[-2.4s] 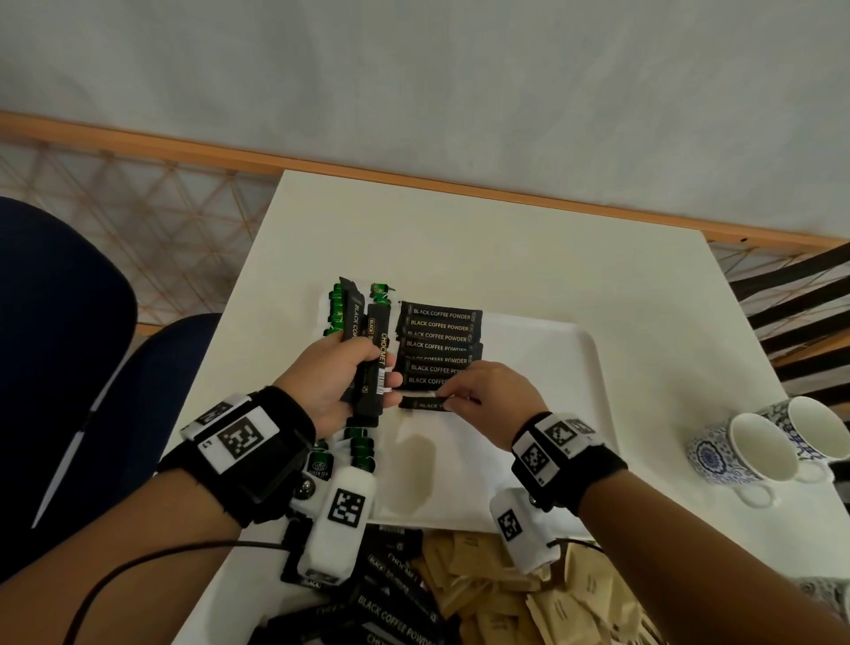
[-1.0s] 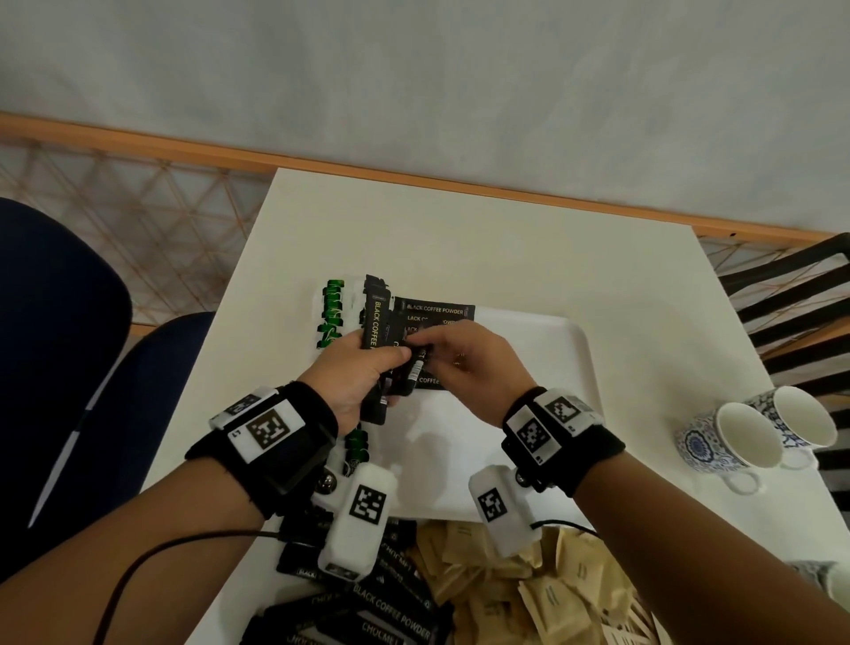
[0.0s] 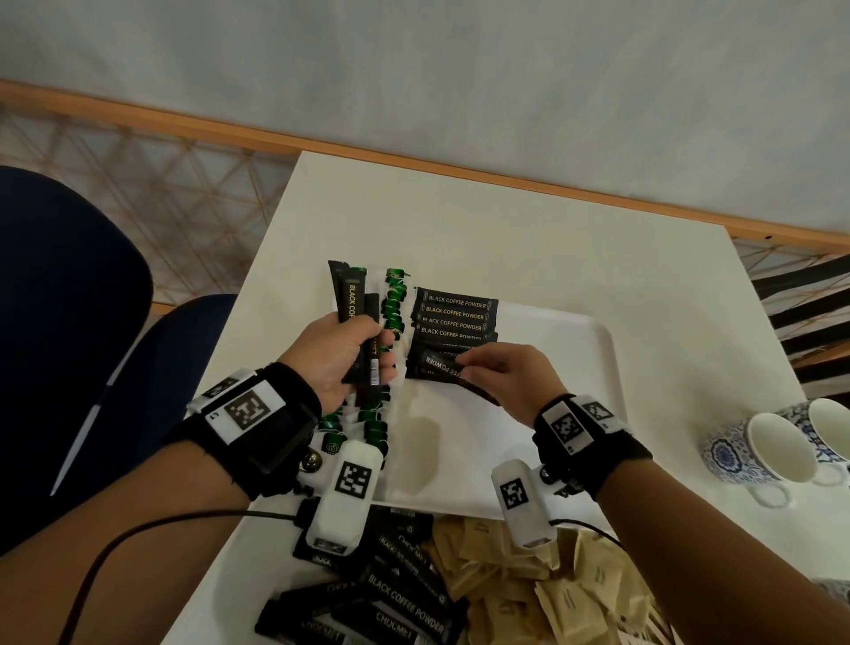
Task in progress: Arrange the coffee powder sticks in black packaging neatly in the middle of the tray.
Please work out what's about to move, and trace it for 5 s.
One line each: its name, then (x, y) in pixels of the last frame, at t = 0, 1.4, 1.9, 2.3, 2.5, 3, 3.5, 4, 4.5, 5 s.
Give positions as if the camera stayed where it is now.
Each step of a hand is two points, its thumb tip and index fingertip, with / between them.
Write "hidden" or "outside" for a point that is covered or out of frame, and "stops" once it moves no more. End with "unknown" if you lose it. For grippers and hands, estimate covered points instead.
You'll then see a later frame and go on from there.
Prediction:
small bunch of black coffee sticks: (357, 330) (368, 321) (368, 328) (379, 330) (377, 331) (370, 321) (384, 351) hidden hidden hidden
black coffee stick: (456, 374) (445, 382) (454, 391) (454, 391) (454, 391) hidden hidden hidden hidden hidden
black coffee stick: hidden (406, 354) (425, 342) (450, 346) (449, 353) (447, 394) (443, 391) (455, 399) hidden hidden
black coffee stick: hidden hidden hidden hidden hidden hidden (392, 321) (450, 347) (442, 407) (451, 408)
black coffee stick: hidden hidden hidden hidden hidden hidden hidden (393, 364) (408, 351) (421, 355)
left hand: (384, 324)/(388, 327) (397, 321)/(404, 321) (400, 331)/(404, 327) (407, 323)/(418, 317) (411, 339)/(416, 324) (386, 313)/(410, 313) (404, 347)/(408, 339) (402, 332)/(423, 340) (392, 336)/(404, 327) (406, 357)/(406, 345)
right hand: (463, 370)/(457, 363) (444, 374)/(434, 366) (466, 312)/(441, 332) (464, 343)/(457, 356) (461, 351)/(454, 350) (457, 394)/(448, 389) (448, 375)/(444, 370) (467, 356)/(457, 351) (456, 400)/(447, 394) (482, 349)/(475, 354)

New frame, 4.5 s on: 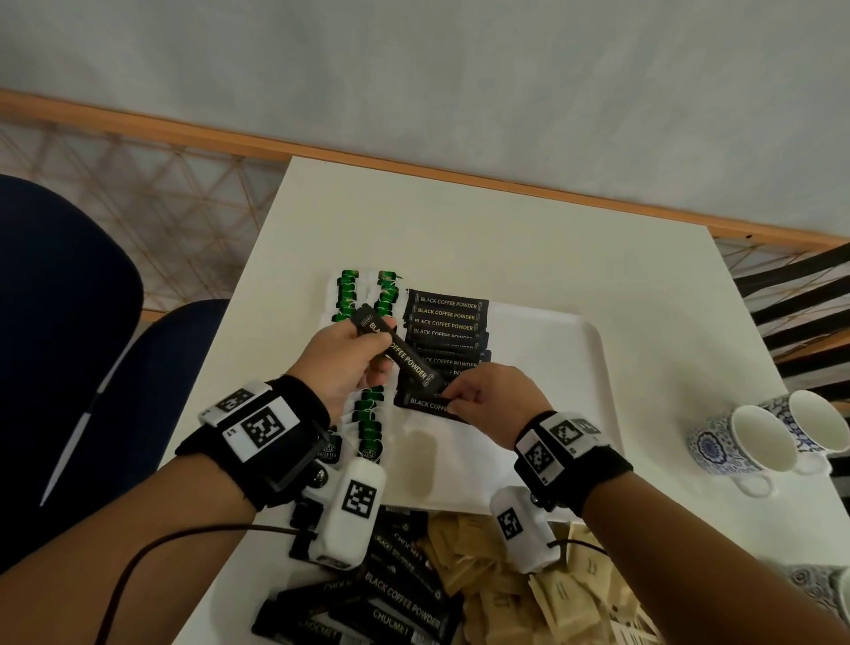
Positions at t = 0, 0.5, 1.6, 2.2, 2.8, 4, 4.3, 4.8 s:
large bunch of black coffee sticks: (375, 588) (375, 588) (375, 588) (375, 588) (399, 588) (337, 571) (313, 574) (315, 551)
black coffee stick: (401, 351) (414, 355) (462, 422) (457, 425) (444, 443) stops
left hand: (385, 336)/(396, 327) (399, 357)/(399, 345) (456, 408)/(470, 387) (445, 407)/(457, 395) outside/(431, 523) outside/(307, 499) outside/(253, 522) (273, 627)/(266, 514)
right hand: (449, 398)/(440, 393) (474, 348)/(467, 353) (503, 407)/(497, 369) (498, 391)/(486, 356) (445, 603)/(430, 562) outside/(349, 527) outside/(348, 512) (326, 613)/(333, 544)

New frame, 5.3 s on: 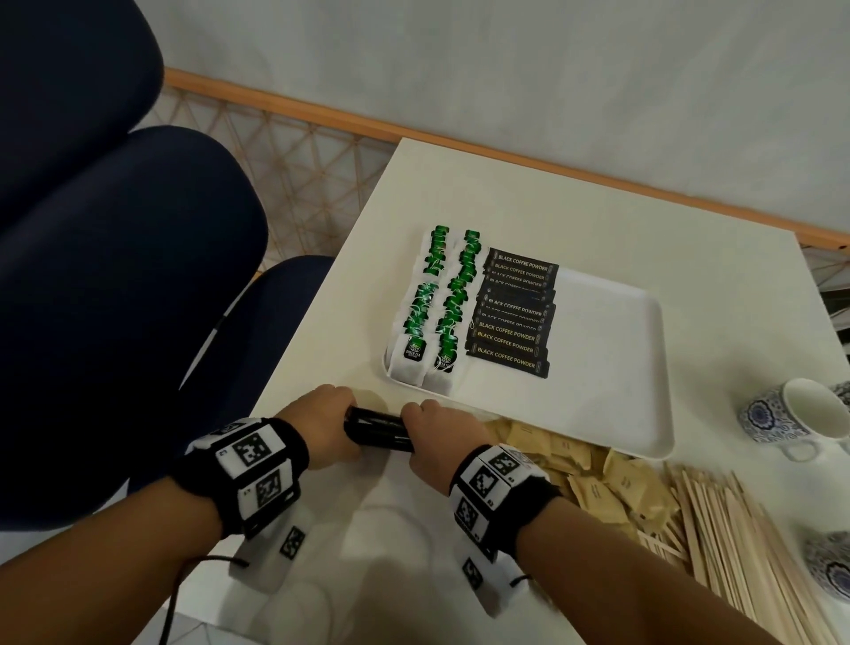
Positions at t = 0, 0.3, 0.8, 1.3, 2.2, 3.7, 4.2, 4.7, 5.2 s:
large bunch of black coffee sticks: (380, 428) (436, 363) (482, 300) (485, 353) (451, 323) (431, 318) (456, 326) (437, 314) (440, 319)
black coffee stick: hidden hidden hidden (518, 361) (513, 355) (499, 362) (504, 354) hidden hidden
black coffee stick: hidden hidden hidden hidden hidden (473, 314) (502, 322) (499, 372) (498, 366)
left hand: (357, 446)/(356, 428) (414, 411)/(387, 360) (517, 276)/(526, 297) (522, 360)/(522, 343) (486, 329)/(481, 321) (466, 304)/(466, 306) (492, 316)/(492, 317) (470, 301)/(469, 295) (471, 304)/(473, 297)
right hand: (417, 437)/(410, 421) (448, 405)/(439, 387) (509, 377)/(499, 336) (536, 348)/(542, 317) (521, 350)/(516, 322) (509, 355)/(511, 350) (510, 332)/(503, 326) (519, 368)/(505, 365) (515, 355)/(504, 349)

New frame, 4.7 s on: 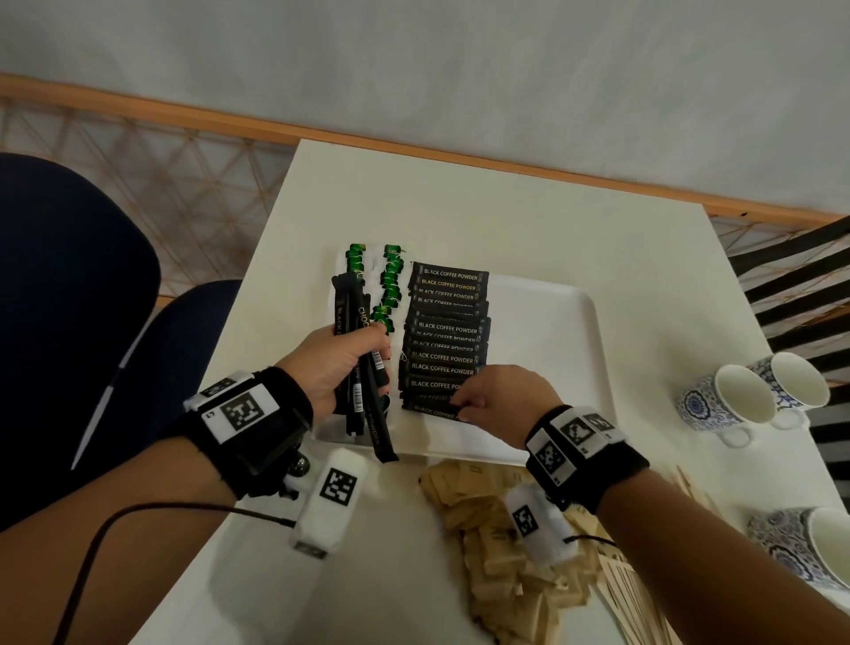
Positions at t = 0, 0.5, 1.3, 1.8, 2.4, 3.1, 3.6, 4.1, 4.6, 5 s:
large bunch of black coffee sticks: (359, 362) (364, 365) (379, 369) (376, 366) (364, 354) (381, 346) (363, 346) (370, 364) (376, 375) (376, 378)
black coffee stick: hidden hidden (439, 352) (440, 356) (438, 421) (439, 419) (440, 418) (440, 418) hidden hidden
black coffee stick: hidden hidden hidden hidden hidden hidden (432, 378) (436, 375) (440, 426) (441, 427)
left hand: (393, 343)/(392, 338) (396, 346)/(397, 337) (420, 331)/(414, 345) (416, 351)/(419, 355) (405, 333)/(396, 336) (414, 320)/(404, 323) (398, 311)/(390, 318) (411, 341)/(407, 338) (398, 356)/(415, 349) (420, 363)/(421, 350)
right hand: (459, 403)/(445, 398) (454, 388)/(442, 381) (453, 369)/(450, 364) (463, 367)/(451, 353) (457, 414)/(451, 410) (400, 406)/(393, 404) (430, 390)/(418, 392) (450, 390)/(438, 379) (460, 422)/(457, 420) (454, 407)/(458, 402)

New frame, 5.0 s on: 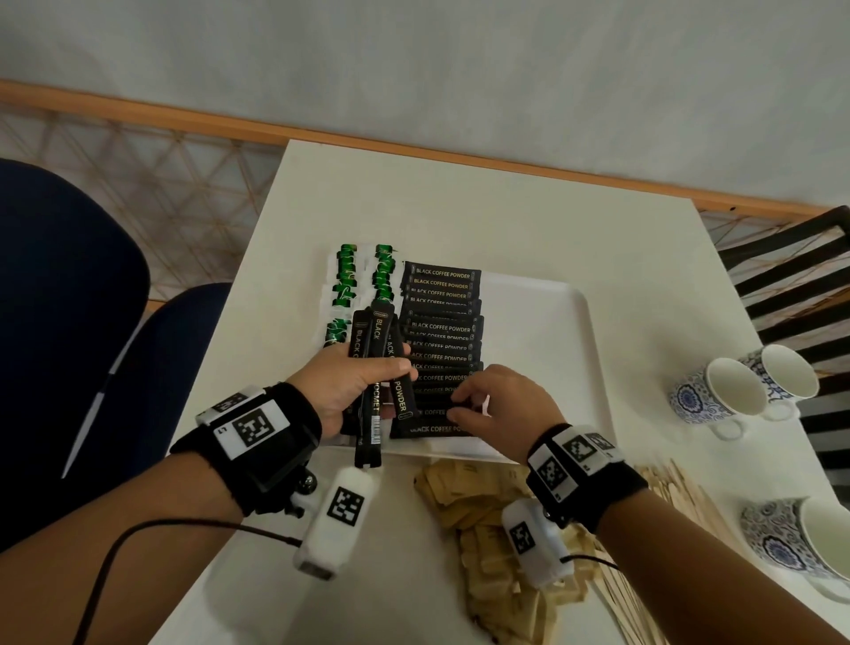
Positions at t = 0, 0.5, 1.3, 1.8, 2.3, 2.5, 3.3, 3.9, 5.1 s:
large bunch of black coffee sticks: (369, 379) (375, 380) (374, 368) (381, 393) (363, 378) (348, 359) hidden hidden hidden
black coffee stick: (398, 372) (434, 371) (440, 422) (444, 436) (444, 436) hidden hidden hidden hidden
black coffee stick: hidden hidden hidden (404, 356) (441, 382) (430, 433) (445, 442) stops
black coffee stick: hidden hidden hidden hidden hidden hidden (411, 378) (460, 369) (445, 418)
black coffee stick: hidden hidden hidden hidden hidden hidden (344, 369) (366, 421) (351, 416)
left hand: (414, 362)/(415, 350) (409, 349)/(409, 358) (398, 349)/(403, 345) (407, 366)/(411, 362) (368, 339)/(387, 333) (343, 319)/(365, 309) (382, 337)/(389, 322) (409, 339)/(422, 365) (395, 327)/(408, 362)
right hand: (449, 407)/(453, 401) (445, 385)/(427, 380) (446, 419)/(436, 410) (447, 365)/(439, 374) (461, 389)/(448, 390) (458, 430)/(448, 427) (461, 398)/(460, 400) (472, 384)/(460, 370) (472, 418)/(456, 413)

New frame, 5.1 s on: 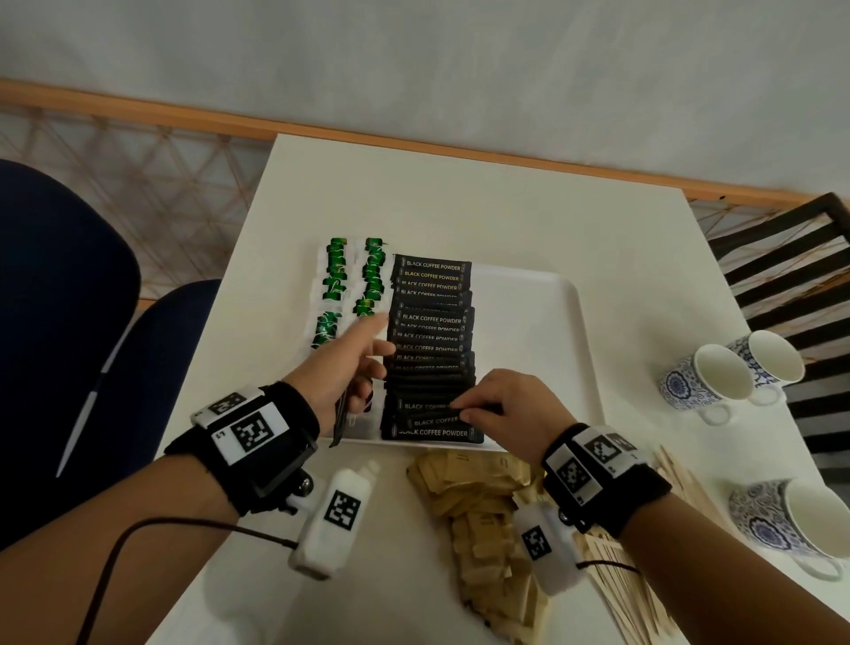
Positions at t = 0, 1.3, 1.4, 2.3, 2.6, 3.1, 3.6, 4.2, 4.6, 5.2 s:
black coffee stick: (341, 406) (438, 384) (441, 389) (441, 424) hidden hidden hidden hidden hidden hidden
left hand: (384, 317)/(398, 351) (411, 383)/(424, 375) (407, 383)/(427, 375) (437, 420)/(443, 402) (437, 426)/(442, 406) (429, 420)/(438, 397) (454, 398)/(446, 337) (452, 383)/(442, 326) (450, 347)/(440, 298) (449, 339)/(439, 291)
right hand: (463, 406)/(447, 401) (460, 368)/(437, 382) (458, 390)/(441, 395) (448, 426)/(448, 418) (498, 407)/(484, 375) (488, 402)/(475, 363) (487, 382)/(485, 340) (496, 349)/(491, 309) (491, 323)/(487, 287) (487, 305)/(484, 269)

